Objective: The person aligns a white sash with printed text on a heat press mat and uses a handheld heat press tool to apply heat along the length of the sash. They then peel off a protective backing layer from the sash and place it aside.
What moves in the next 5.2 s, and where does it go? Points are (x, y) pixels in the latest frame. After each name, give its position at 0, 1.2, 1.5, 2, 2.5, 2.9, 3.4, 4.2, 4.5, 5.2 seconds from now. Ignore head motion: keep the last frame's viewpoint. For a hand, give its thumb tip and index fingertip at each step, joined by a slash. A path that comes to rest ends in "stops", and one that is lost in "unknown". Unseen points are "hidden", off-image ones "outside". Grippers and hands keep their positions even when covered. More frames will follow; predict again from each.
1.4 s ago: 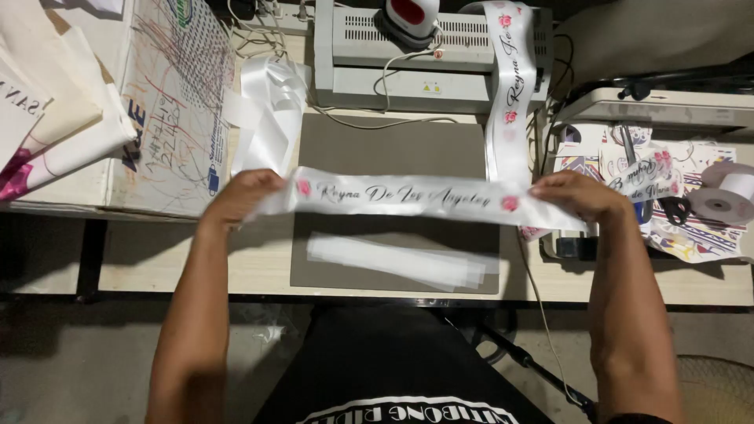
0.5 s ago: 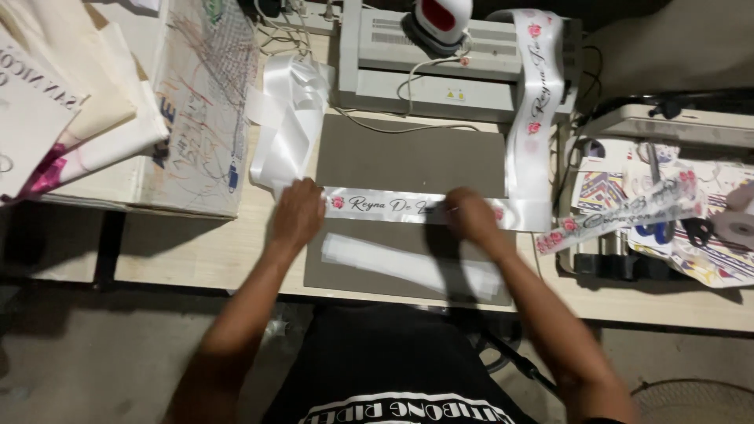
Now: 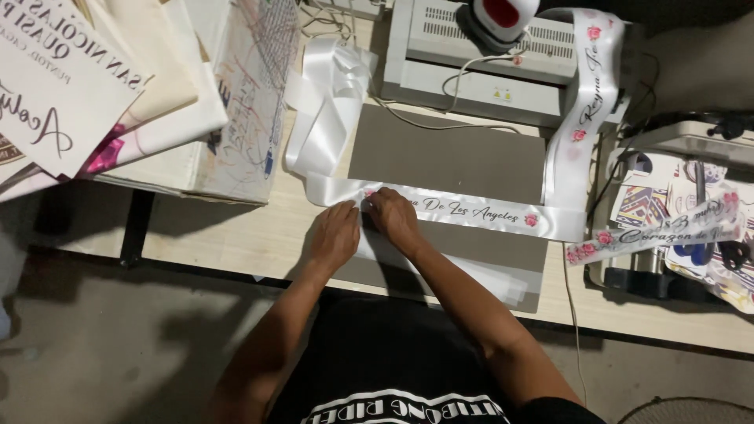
white satin sash printed "Reyna De Los Angeles": (448, 208) (441, 210) (441, 209) (435, 206) (448, 212) (452, 216) (459, 217) (486, 227) stops
translucent backing film strip: hidden hidden hidden (425, 189) (507, 201) (596, 205) (726, 214) (699, 246) (575, 242) (483, 281)
left hand: (358, 226)/(356, 208) (356, 230)/(359, 213) (356, 227)/(359, 212) (355, 224)/(361, 209) (363, 228)/(365, 210) (369, 230)/(366, 210) (378, 231)/(373, 212) (614, 281)/(607, 261) (446, 242)/(434, 240) (429, 270)/(434, 240)
right hand: (371, 208)/(371, 202) (371, 202)/(376, 198) (374, 198)/(379, 199) (445, 187)/(442, 191) (566, 199)/(561, 201) (703, 200)/(685, 208) outside outside (740, 262)/(729, 265) (576, 295)/(570, 297)

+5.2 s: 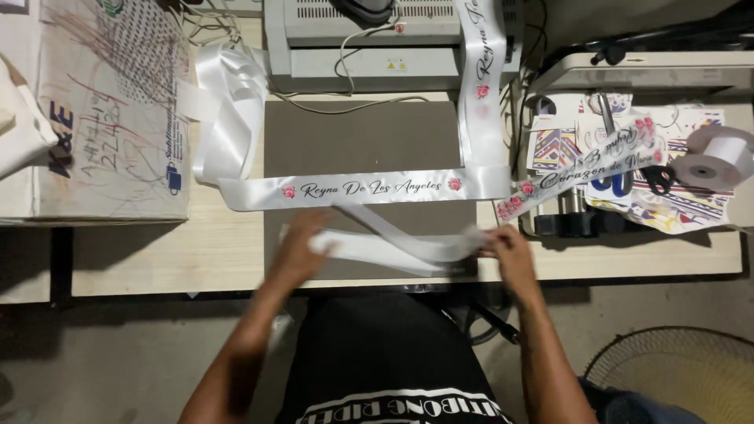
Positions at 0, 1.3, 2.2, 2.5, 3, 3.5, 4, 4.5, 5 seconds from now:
white satin sash printed "Reyna De Los Angeles": (370, 187) (365, 182) (388, 200) (395, 211) (415, 127) (450, 104) (472, 10) (467, 7) (445, 26)
translucent backing film strip: (406, 243) (363, 240) stops
left hand: (336, 244)/(335, 213) (256, 178)/(258, 168) (337, 206)/(351, 224) (377, 152)/(420, 163) outside outside outside outside (434, 78)/(433, 63)
right hand: (492, 236)/(488, 239) (403, 229)/(401, 228) (376, 244)/(376, 225) (406, 283)/(399, 247) (466, 262)/(455, 234) (474, 257)/(467, 249) (471, 188)/(468, 189) (465, 157)/(475, 154) (470, 170)/(480, 161)

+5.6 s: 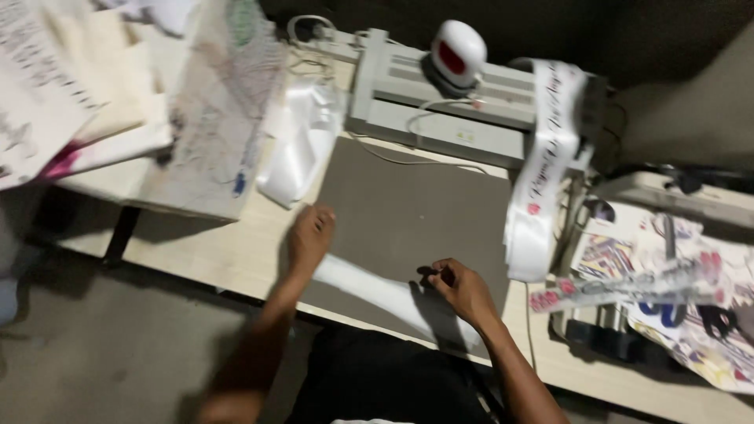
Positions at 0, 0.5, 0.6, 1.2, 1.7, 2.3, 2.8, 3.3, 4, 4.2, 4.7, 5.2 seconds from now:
blank white satin sash: (298, 144) (276, 163) (277, 161) (247, 114) (280, 105) (475, 227) (449, 217) (483, 224) (412, 255) (428, 252) (478, 246) (458, 223)
left hand: (328, 215)/(327, 213) (273, 187)/(255, 172) (272, 185)/(259, 179) (194, 99)/(201, 107) (294, 168)/(306, 171) (308, 216)/(306, 206) (375, 238)/(373, 198) (422, 262)/(428, 215) (429, 226)/(431, 230) (418, 227)/(420, 226) (371, 259)/(371, 240) (358, 263)/(371, 241)
right hand: (431, 278)/(437, 268) (396, 288)/(402, 274) (399, 287)/(405, 274) (388, 267)/(394, 254) (356, 272)/(400, 204) (497, 232)/(501, 226) (457, 220)/(457, 208) (517, 227)/(506, 206) (425, 273)/(464, 201) (456, 242)/(462, 212) (497, 237)/(495, 216) (473, 210)/(472, 192)

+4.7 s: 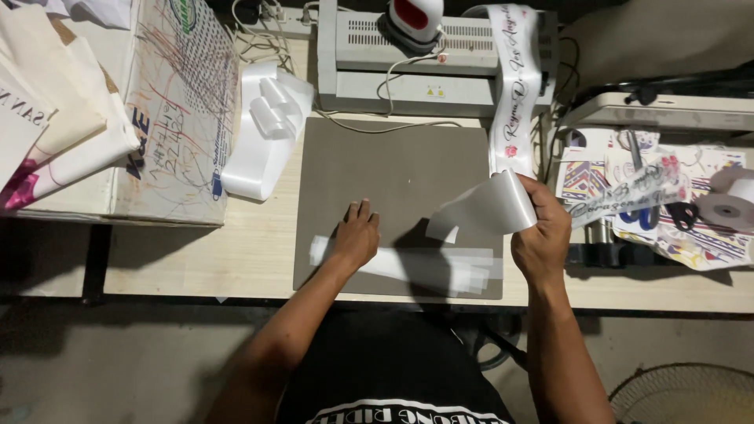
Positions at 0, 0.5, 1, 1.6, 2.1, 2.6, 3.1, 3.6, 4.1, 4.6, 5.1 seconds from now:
blank white satin sash: (489, 208) (466, 183) (450, 199) (453, 200) (444, 197) (461, 195) (416, 201) (417, 197) stops
left hand: (376, 234)/(374, 216) (362, 239)/(374, 216) (429, 213)/(427, 178) (437, 229)/(426, 175) (428, 226)/(428, 177) (368, 213)/(371, 208) (335, 193)/(341, 185) (330, 189)/(334, 182) (333, 186)/(330, 173) (329, 180)/(333, 182) (328, 177)/(331, 178)
right hand: (510, 195)/(508, 175) (485, 170)/(481, 152) (455, 191)/(451, 164) (459, 199)/(459, 164) (450, 190)/(453, 154) (565, 166)/(573, 136) (523, 211)/(525, 190) (514, 202)/(530, 174) (507, 200)/(507, 189) (514, 194)/(510, 184) (513, 192)/(512, 184)

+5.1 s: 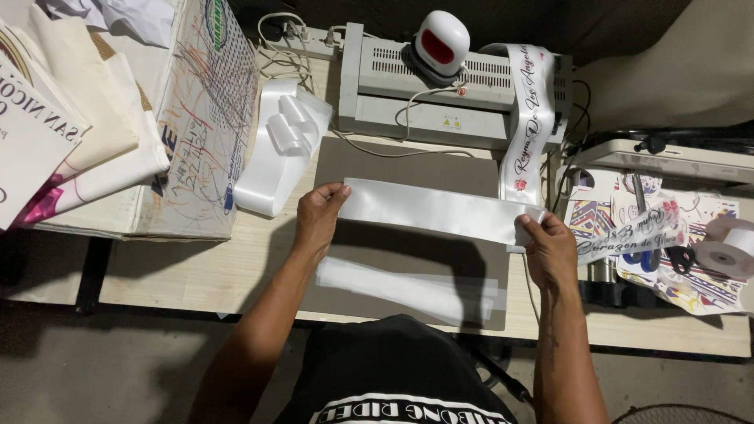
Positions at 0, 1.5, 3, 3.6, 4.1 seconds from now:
left hand: (348, 189)/(350, 190) (331, 180)/(331, 187) (330, 186)/(330, 193) (332, 190)/(333, 196) (333, 194)/(334, 200)
right hand: (526, 217)/(525, 209) (531, 205)/(527, 202) (534, 203)/(529, 201) (536, 204)/(528, 201) (521, 204)/(514, 201)

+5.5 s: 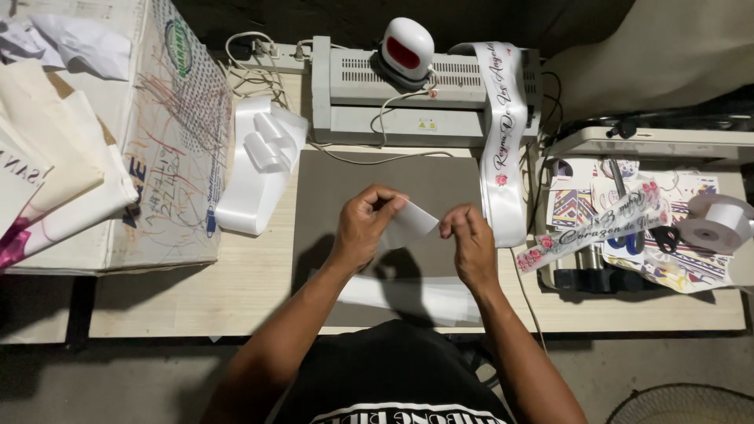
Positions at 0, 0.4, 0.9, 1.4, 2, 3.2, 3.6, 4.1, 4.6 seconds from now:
blank white satin sash: (410, 224) (431, 229) (438, 220) (425, 219) (396, 242) (393, 250) stops
left hand: (402, 202)/(403, 202) (416, 216)/(419, 215) (404, 245)/(401, 233) (299, 229)/(297, 226) (265, 236)/(260, 226) (256, 250)/(257, 242) stops
right hand: (460, 211)/(447, 225) (463, 224)/(435, 229) (493, 200)/(470, 188) (570, 210)/(563, 206) (537, 249)/(542, 249) (529, 251)/(533, 254) (531, 253)/(537, 256) stops

